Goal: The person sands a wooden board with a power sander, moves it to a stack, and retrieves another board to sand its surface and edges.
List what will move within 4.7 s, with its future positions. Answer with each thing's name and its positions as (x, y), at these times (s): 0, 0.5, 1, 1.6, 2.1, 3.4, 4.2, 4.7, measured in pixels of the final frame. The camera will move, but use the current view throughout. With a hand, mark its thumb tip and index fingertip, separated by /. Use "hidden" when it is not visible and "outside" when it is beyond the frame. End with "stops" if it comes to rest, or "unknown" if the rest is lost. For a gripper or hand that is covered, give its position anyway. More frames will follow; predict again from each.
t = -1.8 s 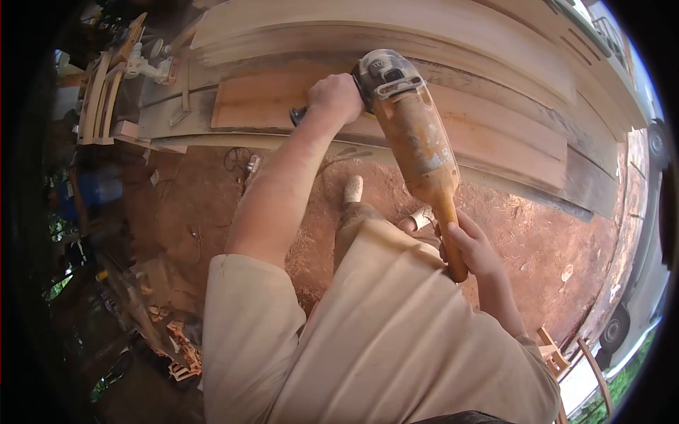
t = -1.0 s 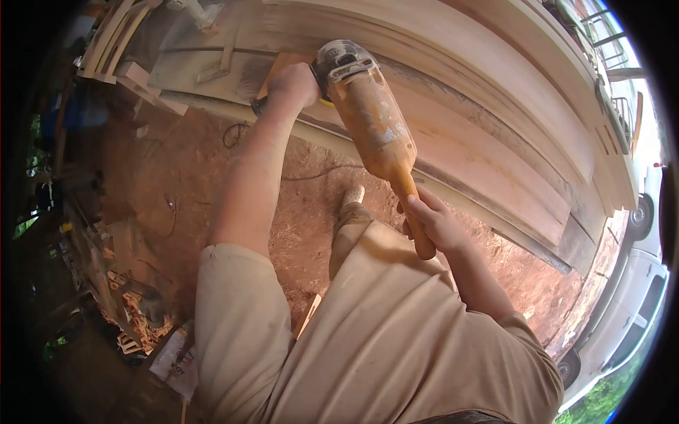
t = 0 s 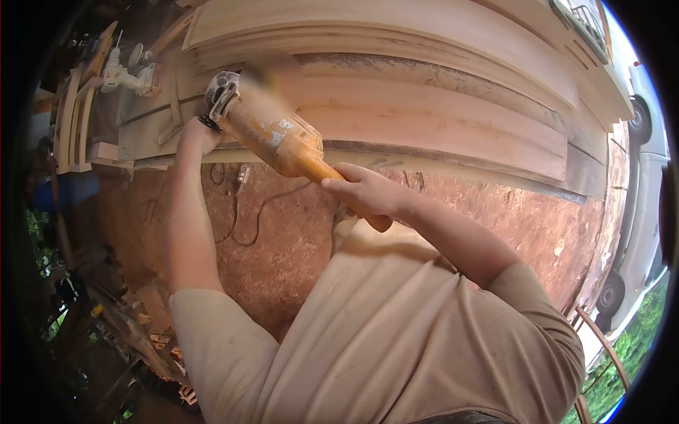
orange power sander: (272, 132) (313, 130) (393, 149) (492, 180) (534, 200) (541, 214) (456, 194) (398, 166)
left hand: (220, 120)/(219, 116) (251, 119)/(248, 117) (346, 131)/(337, 119) (460, 135)/(447, 125) (521, 140)/(513, 133) (525, 167)/(521, 160) (402, 173)/(394, 168) (329, 157)/(324, 155)
right hand: (322, 180)/(324, 179) (373, 193)/(368, 189) (443, 216)/(430, 214) (503, 249)/(489, 244) (530, 256)/(514, 253) (528, 272)/(514, 269) (487, 261)/(473, 260) (456, 229)/(444, 228)

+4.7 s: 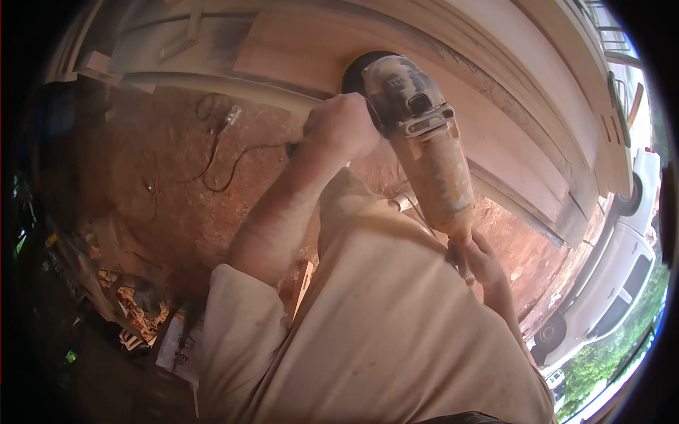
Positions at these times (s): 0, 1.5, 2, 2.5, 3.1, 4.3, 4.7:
orange power sander: (430, 154) (405, 147) (466, 195) (450, 199) (494, 228) (479, 226) (476, 220)
left hand: (365, 120)/(356, 116) (352, 123)/(335, 117) (437, 163)/(421, 157) (425, 150)/(408, 145) (495, 172)/(483, 161) (472, 168)/(463, 160) (454, 167)/(442, 163)
right hand: (462, 233)/(447, 228) (445, 225)/(434, 222) (484, 264)/(469, 255) (457, 296)/(447, 277) (465, 301)/(453, 284) (447, 298)/(434, 284) (462, 295)/(448, 283)

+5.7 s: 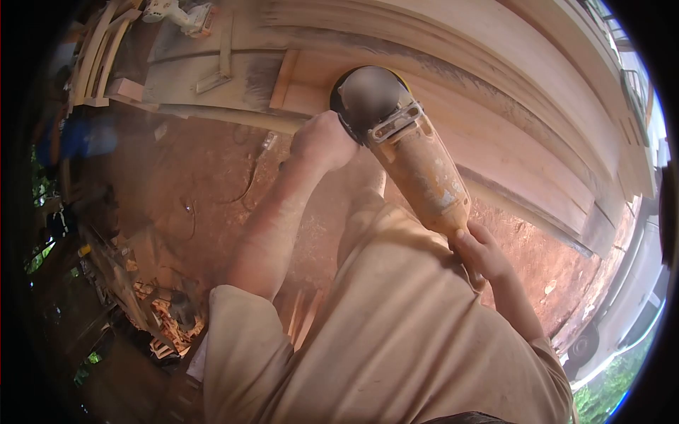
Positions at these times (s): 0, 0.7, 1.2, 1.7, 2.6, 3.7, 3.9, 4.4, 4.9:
orange power sander: (412, 159) (349, 135) (446, 169) (483, 194) (562, 263) (526, 209) (482, 176) (371, 127) (279, 111)
left hand: (355, 133)/(342, 132) (301, 128)/(293, 118) (396, 144)/(383, 137) (449, 156)/(441, 141) (563, 223)/(553, 211) (492, 155)/(486, 149) (417, 129)/(412, 124) (295, 105)/(286, 105) (230, 105)/(229, 101)
right hand: (457, 228)/(448, 231) (403, 192)/(404, 197) (480, 235)/(469, 236) (497, 273)/(479, 268) (544, 321)/(530, 316) (523, 280)/(505, 278) (502, 253)/(486, 257) (429, 200)/(421, 209) (323, 157)/(337, 168)

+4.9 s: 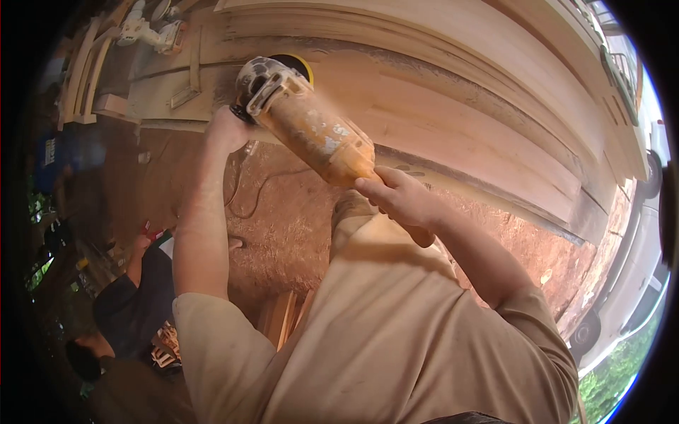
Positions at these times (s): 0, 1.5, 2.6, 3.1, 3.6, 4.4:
orange power sander: (309, 129) (525, 222) (564, 261) (520, 242) (427, 191) (330, 143)
left hand: (253, 118)/(250, 113) (496, 195)/(485, 189) (569, 220)/(568, 215) (495, 213)/(493, 206) (370, 169)/(360, 165) (271, 140)/(266, 134)
right hand: (361, 178)/(366, 184) (535, 281)/(521, 278) (542, 301)/(530, 294) (515, 300)/(501, 291) (465, 255)/(451, 251) (380, 190)/(382, 203)

